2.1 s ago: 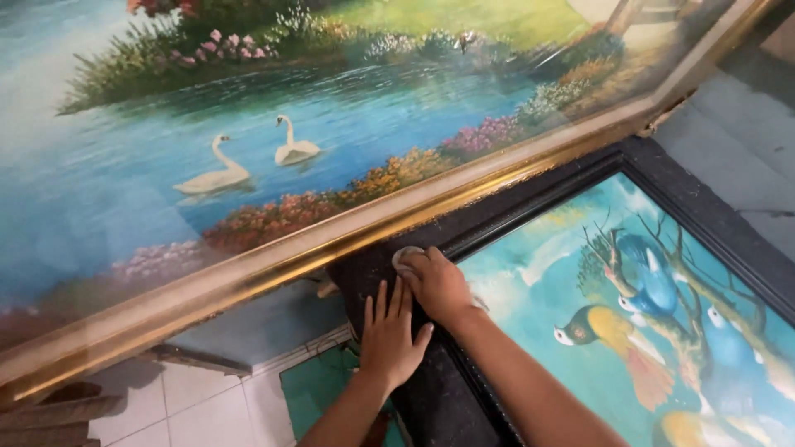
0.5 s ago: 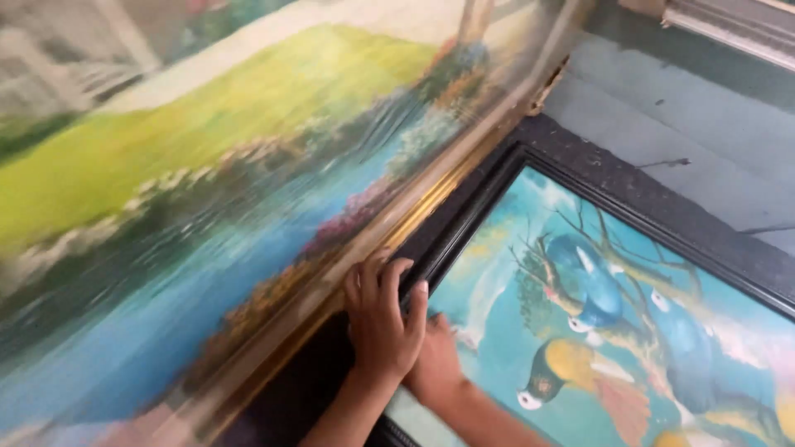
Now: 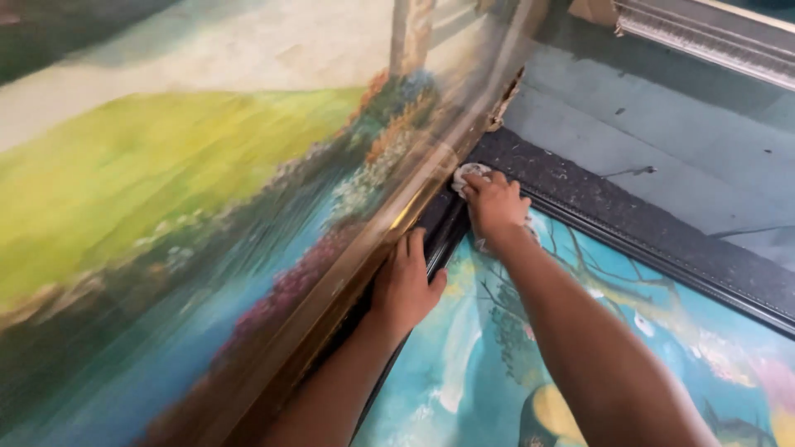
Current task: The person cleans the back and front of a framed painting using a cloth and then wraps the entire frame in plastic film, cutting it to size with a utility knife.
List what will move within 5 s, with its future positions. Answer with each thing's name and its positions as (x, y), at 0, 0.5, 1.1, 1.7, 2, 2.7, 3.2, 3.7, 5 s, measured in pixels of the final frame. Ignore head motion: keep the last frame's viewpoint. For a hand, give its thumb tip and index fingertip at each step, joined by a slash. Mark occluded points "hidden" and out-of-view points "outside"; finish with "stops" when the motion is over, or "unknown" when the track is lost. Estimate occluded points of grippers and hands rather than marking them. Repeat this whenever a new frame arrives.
grey cleaning cloth: (473, 180) (475, 176) (513, 172) (464, 208) (487, 178) (484, 172) (492, 161) (637, 267) outside
left hand: (441, 270)/(423, 231) (462, 280)/(435, 215) (464, 280)/(439, 222) (468, 280)/(441, 226) (468, 280)/(440, 232) (465, 280)/(440, 233) (464, 278)/(438, 236) (464, 274)/(439, 228) outside/(778, 368)
right hand: (465, 192)/(462, 181) (472, 196)/(469, 185) (515, 194)/(511, 193) (471, 228)/(472, 206) (470, 191)/(481, 152) (455, 185)/(468, 162) (468, 165)/(479, 166) (630, 230)/(642, 249) outside

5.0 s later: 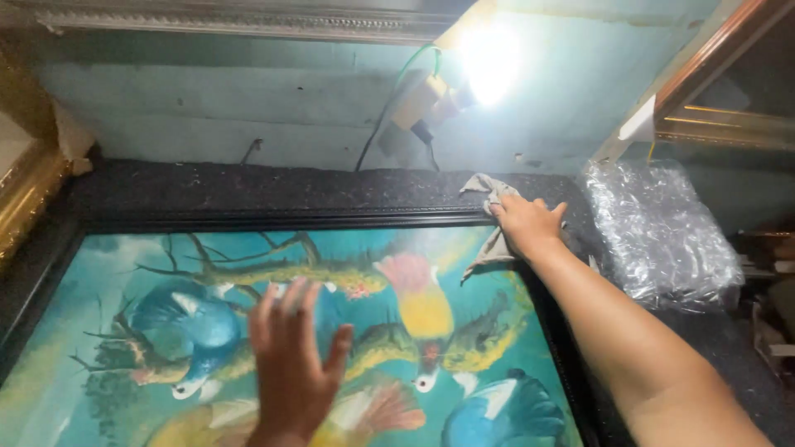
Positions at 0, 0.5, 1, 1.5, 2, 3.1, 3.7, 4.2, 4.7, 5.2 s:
grey cleaning cloth: (494, 211) (544, 267) (536, 256) outside outside outside outside outside outside outside
left hand: (345, 330)/(314, 289) (503, 409)/(472, 360) outside/(473, 413) outside outside outside outside outside outside outside
right hand: (493, 205)/(498, 212) (526, 252)/(538, 241) (519, 243)/(519, 240) outside outside outside outside outside outside outside

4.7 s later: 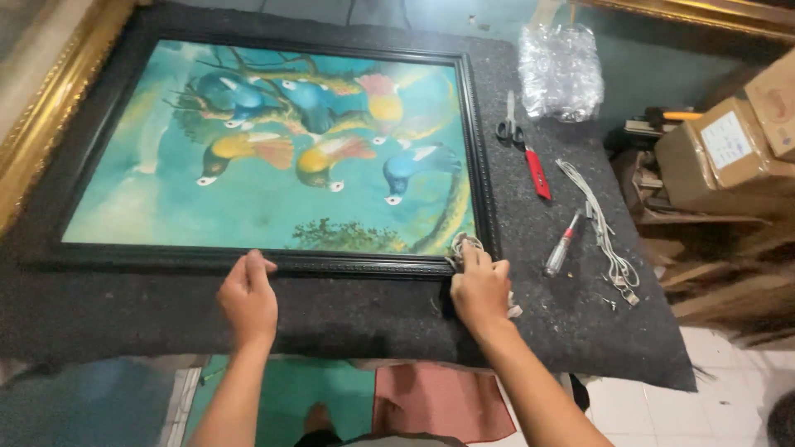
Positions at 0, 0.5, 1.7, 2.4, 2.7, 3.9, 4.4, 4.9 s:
grey cleaning cloth: (468, 255) (198, 269) (35, 230) (84, 119) (71, 152) (167, 44) (126, 61) (131, 36)
left hand: (257, 256)/(277, 272) (140, 330)/(189, 318) (23, 368)/(88, 353) outside/(49, 231) outside/(22, 188) (126, 86)/(105, 72) (128, 88)/(105, 76) (124, 95)/(105, 75)
right hand: (461, 276)/(459, 239) (202, 296)/(168, 257) (33, 219)/(1, 217) (81, 113)/(66, 114) (74, 160)/(53, 156) (168, 39)/(161, 27) (139, 86)/(108, 54) (135, 54)/(107, 28)

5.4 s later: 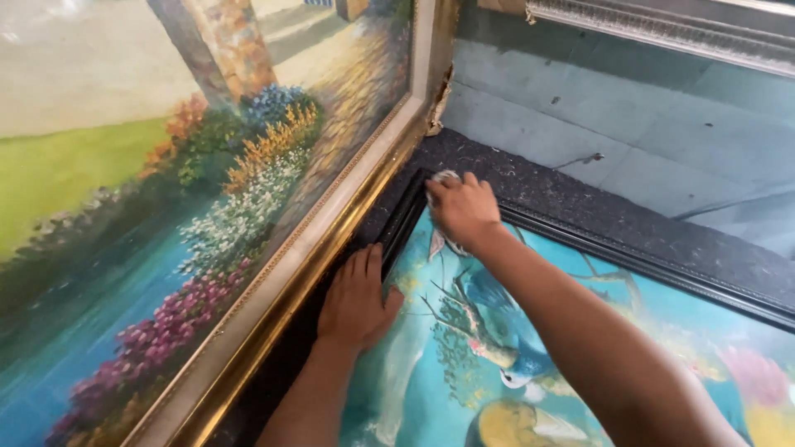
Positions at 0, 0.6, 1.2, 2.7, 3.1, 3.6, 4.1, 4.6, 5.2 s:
grey cleaning cloth: (442, 199) (441, 206) (643, 276) outside outside outside outside hidden outside
left hand: (391, 292)/(375, 250) (396, 291)/(374, 247) (392, 285)/(374, 246) outside outside outside outside unknown
right hand: (437, 208)/(431, 189) (436, 185)/(437, 171) (645, 249)/(641, 249) outside outside outside unknown

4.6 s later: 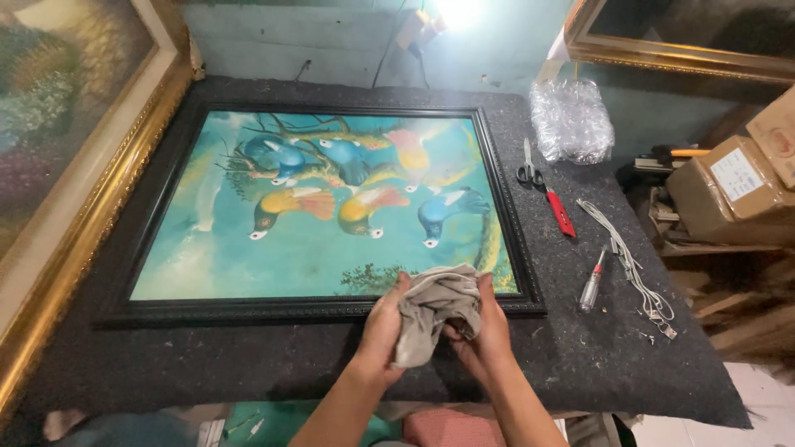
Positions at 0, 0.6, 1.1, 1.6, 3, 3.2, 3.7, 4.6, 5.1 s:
grey cleaning cloth: (437, 310) (427, 311) (428, 298) (425, 303) (406, 308) (417, 309) (414, 315) (515, 292) (505, 302)
left hand: (407, 274)/(433, 280) (394, 273)/(390, 268) (433, 287)/(423, 267) (364, 250)/(373, 267) (376, 257)/(435, 281) (382, 272)/(409, 291) (371, 280)/(393, 292) (340, 308)/(334, 306) (414, 294)/(404, 289)
right hand: (487, 274)/(454, 277) (467, 266)/(453, 273) (466, 262)/(456, 266) (439, 284)/(444, 261) (423, 276)/(402, 268) (442, 278)/(424, 294) (421, 304)/(423, 295) (501, 298)/(500, 287) (506, 326)/(493, 299)

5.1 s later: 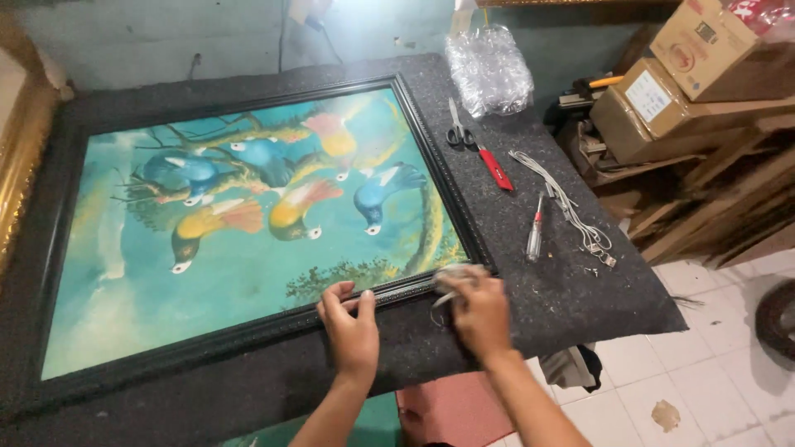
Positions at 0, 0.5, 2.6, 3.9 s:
grey cleaning cloth: (455, 281) (500, 259) (535, 275) (535, 275)
left hand: (363, 293)/(352, 289) (388, 287)/(388, 289) (352, 378)/(370, 401) (461, 176)/(472, 184)
right hand: (463, 300)/(445, 277) (505, 276)/(486, 255) (422, 351)/(412, 350) (515, 52)/(539, 65)

